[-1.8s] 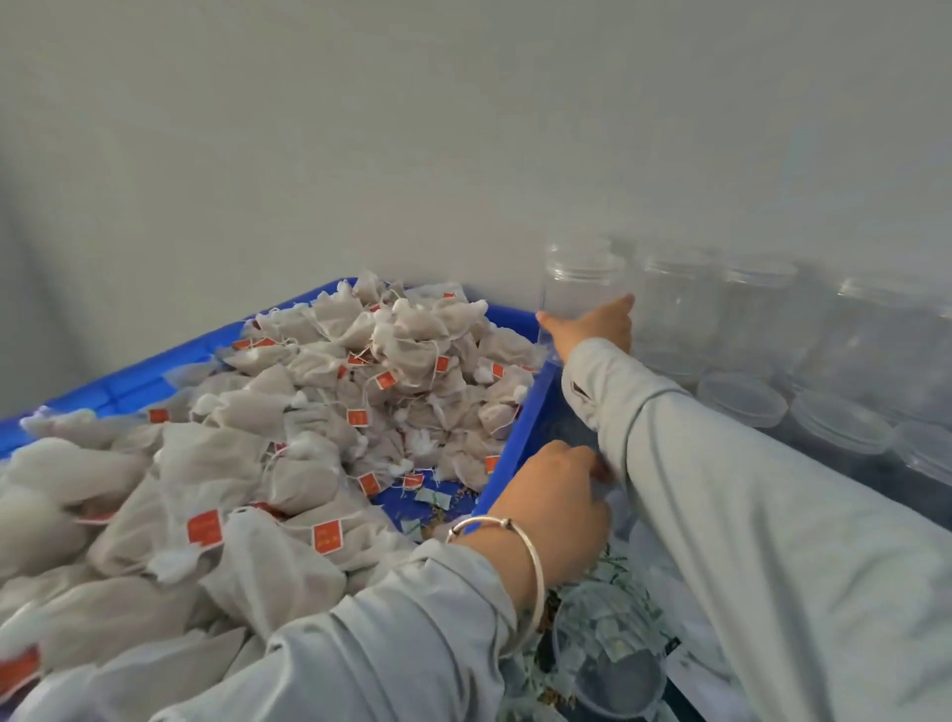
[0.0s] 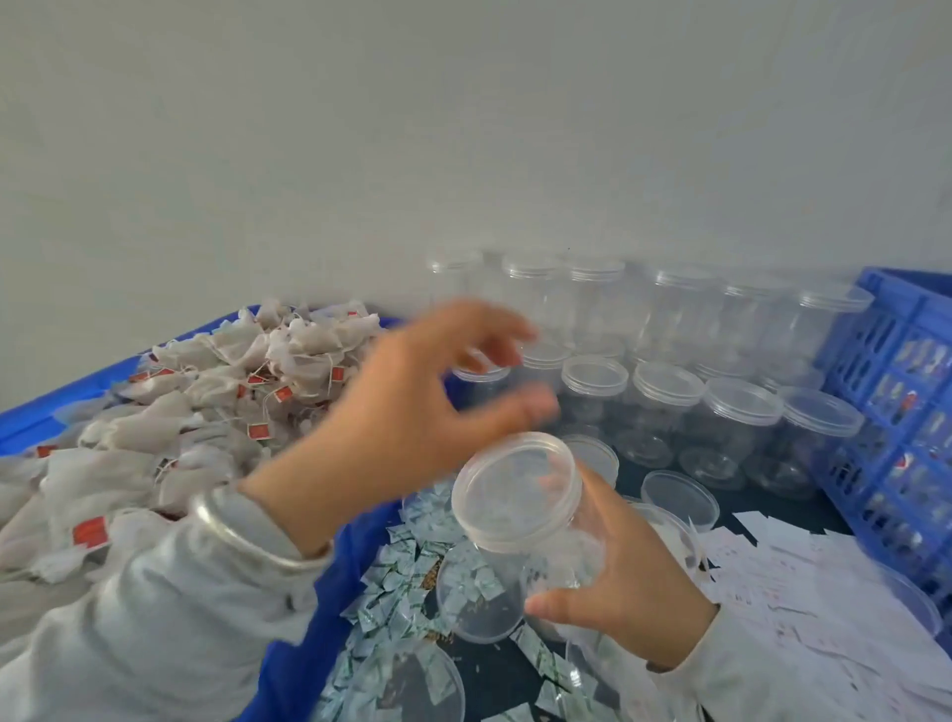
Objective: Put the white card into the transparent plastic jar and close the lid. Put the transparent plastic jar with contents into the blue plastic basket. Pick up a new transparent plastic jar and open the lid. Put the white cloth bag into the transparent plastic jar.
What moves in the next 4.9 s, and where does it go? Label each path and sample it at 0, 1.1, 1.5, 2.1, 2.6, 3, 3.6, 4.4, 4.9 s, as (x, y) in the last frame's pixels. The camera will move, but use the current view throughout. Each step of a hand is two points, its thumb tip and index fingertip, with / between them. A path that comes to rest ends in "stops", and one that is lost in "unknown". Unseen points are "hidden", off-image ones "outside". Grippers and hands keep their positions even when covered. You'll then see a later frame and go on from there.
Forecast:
transparent plastic jar: (547, 543) (667, 508) (644, 512) (571, 533) (505, 550) (522, 556) (480, 574) (516, 554) (500, 562)
clear round plastic lid: (516, 490) (472, 434) (474, 469) stops
white cloth bag with red tag: hidden hidden hidden hidden hidden hidden (383, 431) (505, 602) (482, 608)
left hand: (549, 384)/(554, 327) (423, 399)/(444, 421) (431, 411)/(440, 403) (295, 456)/(306, 442) (291, 485)/(294, 468) (278, 443)/(286, 438) (403, 361)/(418, 332) (390, 286)/(449, 345) unknown
right hand: (514, 608)/(526, 459) (628, 548)/(717, 473) (597, 558)/(687, 476) (504, 606)/(562, 478) (448, 651)/(517, 495) (460, 657)/(535, 507) (432, 675)/(506, 509) (449, 657)/(524, 515) unknown

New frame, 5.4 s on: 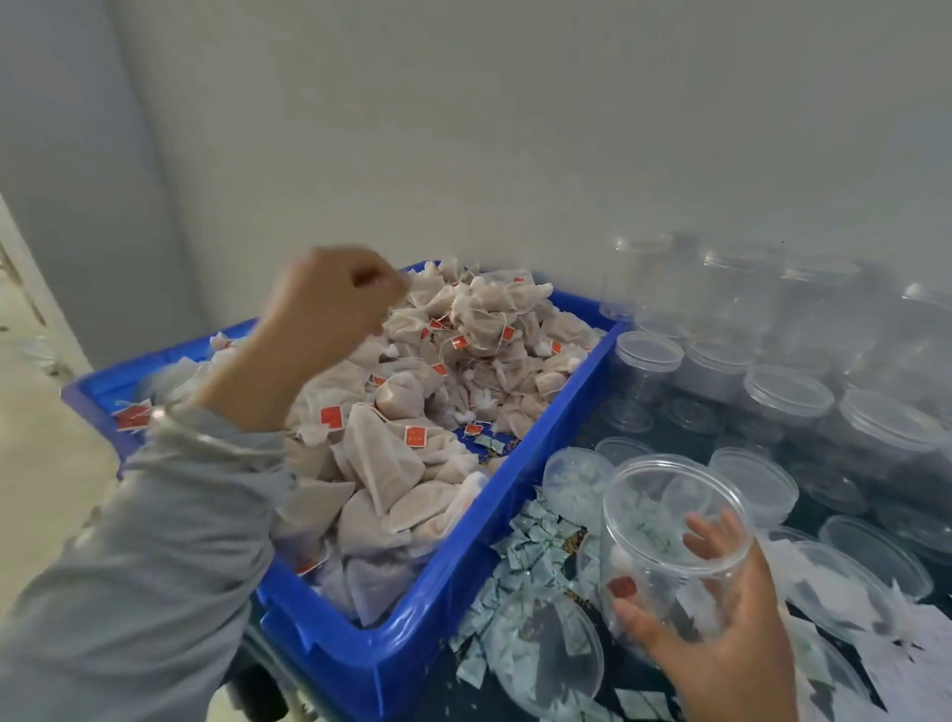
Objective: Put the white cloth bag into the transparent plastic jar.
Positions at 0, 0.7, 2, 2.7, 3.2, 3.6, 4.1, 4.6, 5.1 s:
transparent plastic jar: (672, 552) (648, 538) (711, 542) (667, 549) (645, 556) (652, 555) (652, 553) (662, 548) (661, 563)
white cloth bag with red tag: (637, 584) (619, 574) (672, 578) (636, 587) (615, 591) (625, 589) (629, 591) (643, 587) (640, 592)
white cloth bag with red tag: hidden (434, 377) (716, 577) (676, 580) (654, 583) (661, 579) (666, 579) (680, 576) (677, 598)
bunch of white cloth bags: (409, 499) (409, 499) (409, 499) (409, 499) (414, 496) (506, 400) (523, 382) (523, 382) hidden
white cloth bag with red tag: hidden hidden hidden hidden hidden hidden (491, 327) (479, 363) (672, 481)
left hand: (396, 266)/(396, 288) (438, 351)/(418, 371) (482, 380)/(493, 382) (434, 481)/(453, 431) (356, 613)/(450, 468) (478, 450)/(502, 385) (475, 335)/(495, 318) (485, 350)/(479, 367) (673, 452)/(696, 453)
right hand: (605, 645)/(698, 521) (578, 621)/(658, 494) (616, 595)/(730, 510) (594, 632)/(680, 518) (565, 651)/(641, 525) (588, 644)/(649, 517) (584, 634)/(660, 518) (589, 611)/(674, 521) (596, 598)/(675, 521)

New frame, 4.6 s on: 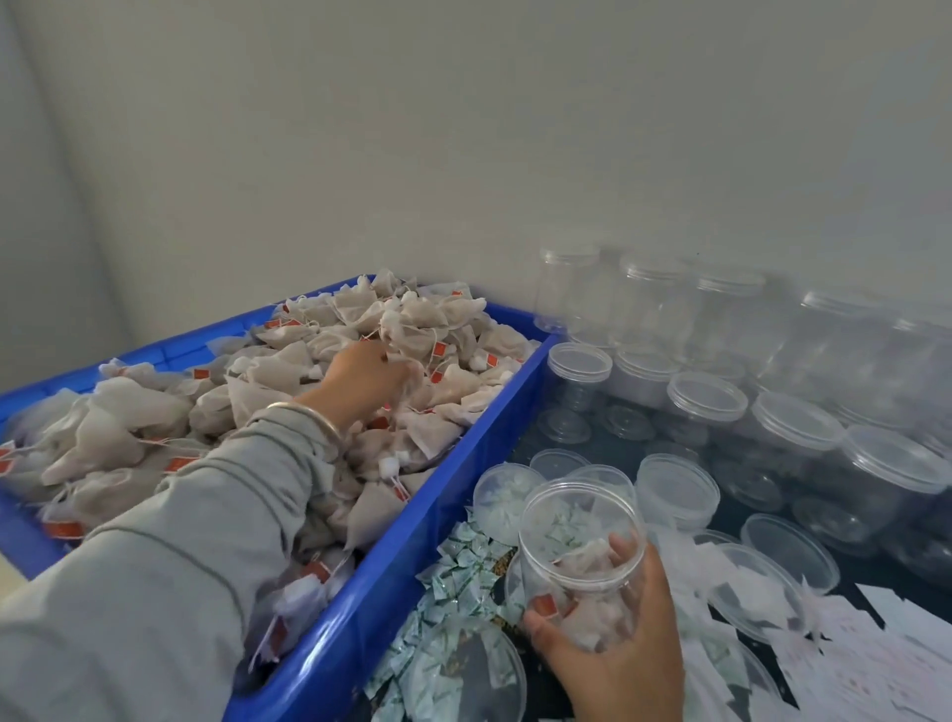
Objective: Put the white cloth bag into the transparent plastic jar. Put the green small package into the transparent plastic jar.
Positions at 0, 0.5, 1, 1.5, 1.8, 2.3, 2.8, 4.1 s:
transparent plastic jar: (582, 566) (582, 580) (594, 562) (590, 566) (574, 571) (604, 555) (633, 545) (585, 508)
white cloth bag with red tag: (598, 594) (597, 616) (604, 610) (603, 614) (584, 617) (616, 609) hidden hidden
white cloth bag with red tag: (405, 381) (580, 499) (591, 545) (590, 548) (572, 555) (604, 537) (625, 525) (588, 484)
left hand: (410, 368)/(405, 385) (582, 469)/(601, 469) (582, 441)/(600, 430) (605, 490)/(624, 488) (612, 512)/(630, 499) (588, 484)/(615, 501) (644, 630)/(651, 454) (630, 536)/(600, 433)
right hand: (511, 638)/(592, 537) (518, 624)/(596, 536) (519, 638)/(615, 520) (523, 635)/(621, 513) (510, 625)/(617, 514) (531, 624)/(629, 515) (553, 585)/(656, 499) (600, 613)/(600, 608)

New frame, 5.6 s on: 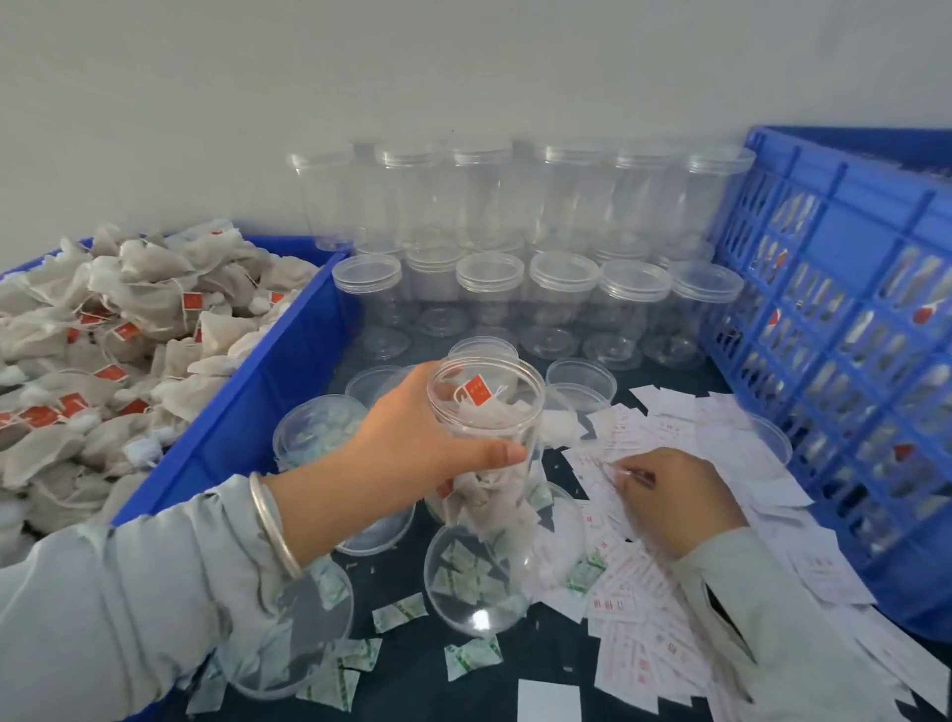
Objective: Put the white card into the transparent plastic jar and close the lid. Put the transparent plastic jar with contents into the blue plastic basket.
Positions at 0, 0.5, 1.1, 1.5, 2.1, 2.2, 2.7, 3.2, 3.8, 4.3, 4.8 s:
transparent plastic jar: (483, 439) (478, 437) (465, 440) (450, 439) (456, 382) (494, 379) hidden outside outside outside outside
white cloth bag with red tag: (483, 414) (481, 417) (484, 418) (485, 420) (464, 383) (483, 375) outside outside hidden hidden hidden
white printed card: (610, 479) (619, 489) (653, 466) (589, 324) (480, 416) hidden hidden hidden hidden hidden hidden
left hand: (536, 454)/(495, 379) (525, 467)/(484, 376) (536, 477)/(487, 375) (537, 491)/(493, 373) (516, 435)/(503, 310) (530, 443)/(513, 309) outside outside outside outside outside
right hand: (613, 466)/(608, 468) (610, 447)/(650, 496) (649, 428)/(652, 414) (598, 353)/(597, 327) (401, 467)/(440, 441) (403, 448)/(459, 440) outside outside outside outside (907, 46)/(854, 51)

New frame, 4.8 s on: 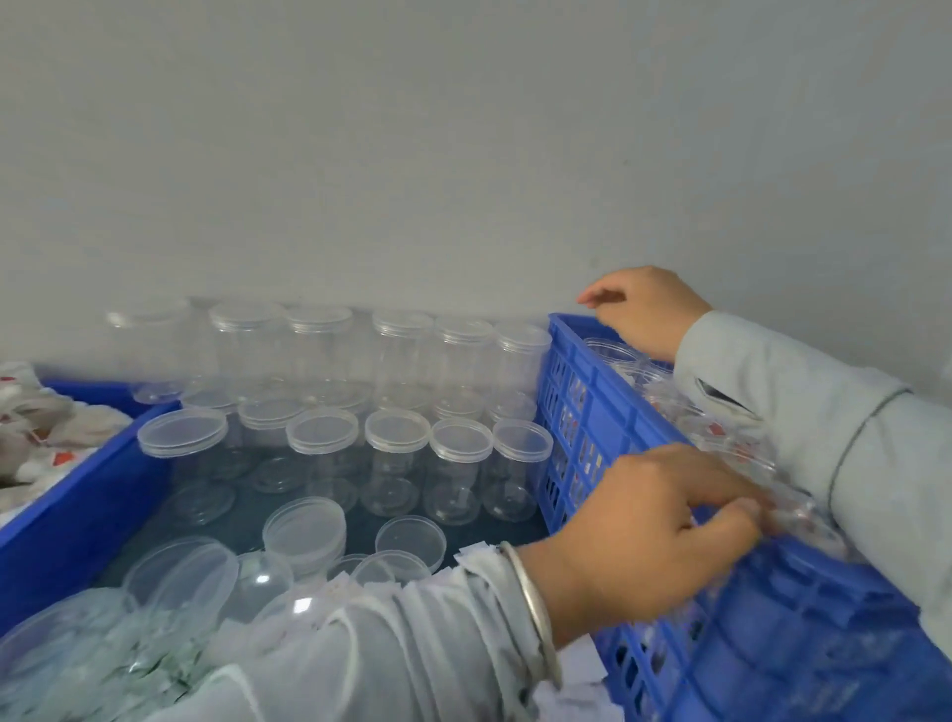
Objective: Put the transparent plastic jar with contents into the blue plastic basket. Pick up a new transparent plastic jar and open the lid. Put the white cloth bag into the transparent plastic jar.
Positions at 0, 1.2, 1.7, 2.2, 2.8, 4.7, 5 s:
transparent plastic jar: (329, 473) (276, 451) (198, 612) (301, 642) (314, 623) hidden (231, 633)
clear round plastic lid: (323, 430) (263, 411) (114, 598) (198, 627) (213, 649) (117, 563) (117, 563)
left hand: (738, 490)/(748, 532) (111, 537)/(117, 513) (131, 670)/(134, 518) outside/(218, 554) (197, 584)/(240, 670) outside outside/(2, 516)
right hand: (601, 302)/(575, 296) (239, 442)/(298, 370) (114, 682)/(163, 514) outside/(297, 580) (320, 634)/(331, 583) unknown

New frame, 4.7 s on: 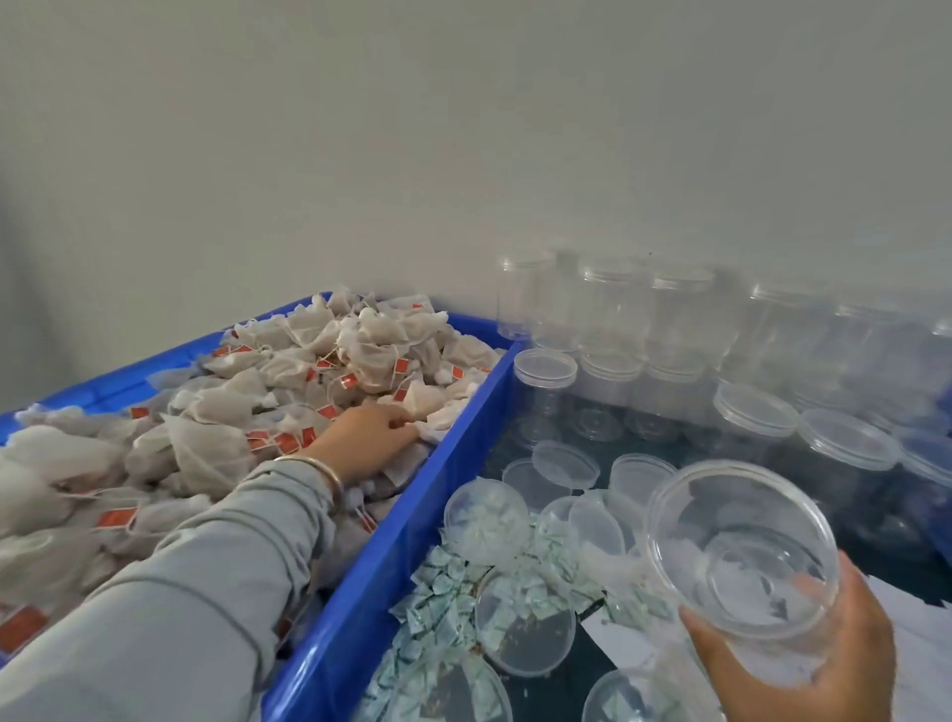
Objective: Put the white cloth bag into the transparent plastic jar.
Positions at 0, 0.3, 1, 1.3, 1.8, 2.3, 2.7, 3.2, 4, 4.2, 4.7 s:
transparent plastic jar: hidden (652, 557) (625, 571) (634, 581) (634, 575) (638, 575) (639, 570) (634, 572) (624, 575) stops
pair of white cloth bags with red tags: (424, 409) (433, 407) (583, 407) (621, 506) (619, 535) (641, 603) (640, 602) (636, 603) (632, 604) stops
white cloth bag with red tag: hidden hidden hidden hidden hidden hidden hidden hidden (422, 420) (421, 416) (475, 395)
left hand: (413, 425)/(417, 420) (435, 428)/(451, 403) (548, 404)/(564, 394) (577, 488)/(599, 482) (598, 501)/(614, 477) (390, 358)/(406, 358) (418, 462)/(425, 431) (404, 383)/(388, 415) (430, 444)/(422, 457) (418, 431)/(410, 438) (481, 382)/(482, 373)

